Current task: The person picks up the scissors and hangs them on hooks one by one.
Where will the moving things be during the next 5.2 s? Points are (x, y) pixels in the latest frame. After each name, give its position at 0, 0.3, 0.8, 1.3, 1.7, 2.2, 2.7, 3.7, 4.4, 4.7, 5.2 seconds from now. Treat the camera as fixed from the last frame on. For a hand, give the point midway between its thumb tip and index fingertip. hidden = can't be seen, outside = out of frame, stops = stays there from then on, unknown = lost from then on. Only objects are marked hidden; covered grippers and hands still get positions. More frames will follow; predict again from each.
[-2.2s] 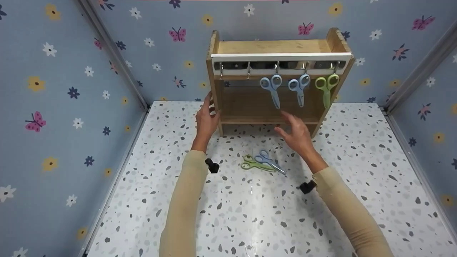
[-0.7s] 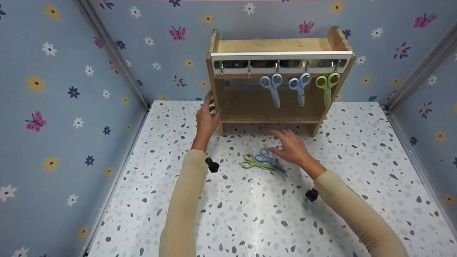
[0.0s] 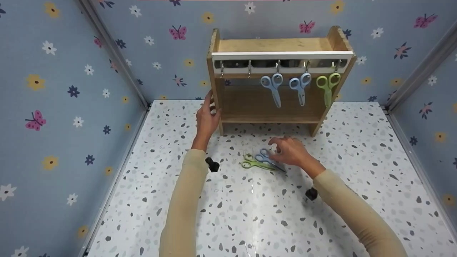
right hand: (264, 148) (266, 151) (267, 156) (268, 159) (269, 160) (270, 160) (270, 160) (270, 160) (270, 159) (270, 159) (270, 154)

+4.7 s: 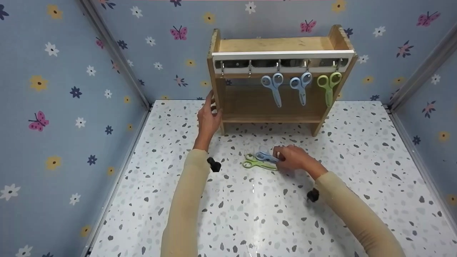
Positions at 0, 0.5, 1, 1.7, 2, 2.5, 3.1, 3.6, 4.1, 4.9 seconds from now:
blue scissors: (270, 158) (269, 153) (268, 146) (267, 140) (265, 137) (262, 130) (261, 124) (259, 119) (257, 114) (253, 105)
right hand: (271, 158) (271, 153) (268, 148) (267, 142) (265, 139) (263, 133) (263, 127) (260, 123) (259, 118) (255, 110)

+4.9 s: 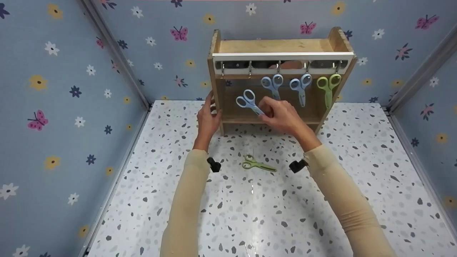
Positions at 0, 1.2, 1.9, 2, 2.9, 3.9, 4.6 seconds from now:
blue scissors: (253, 106) (249, 94) (251, 91) stops
right hand: (255, 111) (252, 100) (252, 99) (252, 99) (250, 102) stops

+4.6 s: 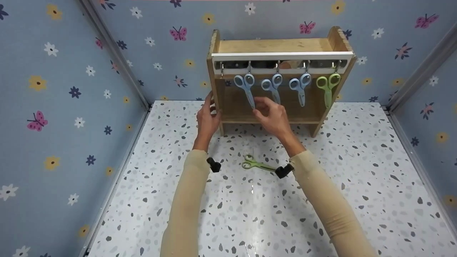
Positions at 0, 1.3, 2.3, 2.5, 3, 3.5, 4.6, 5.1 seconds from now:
right hand: (249, 102) (254, 114) (251, 129) (250, 133) (251, 138) (253, 140) (257, 152) (257, 157)

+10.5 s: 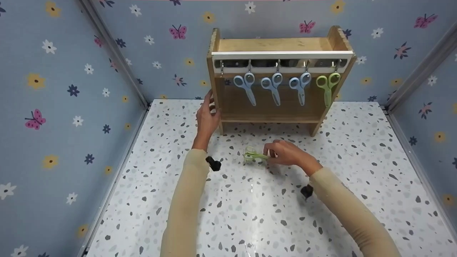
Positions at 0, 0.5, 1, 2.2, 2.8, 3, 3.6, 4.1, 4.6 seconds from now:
green scissors: (258, 156) (258, 150) (257, 146) (252, 133) (248, 125) (246, 121) (241, 115) (237, 111) (231, 105)
right hand: (262, 156) (261, 151) (260, 147) (255, 134) (252, 127) (250, 125) (246, 119) (242, 114) (236, 109)

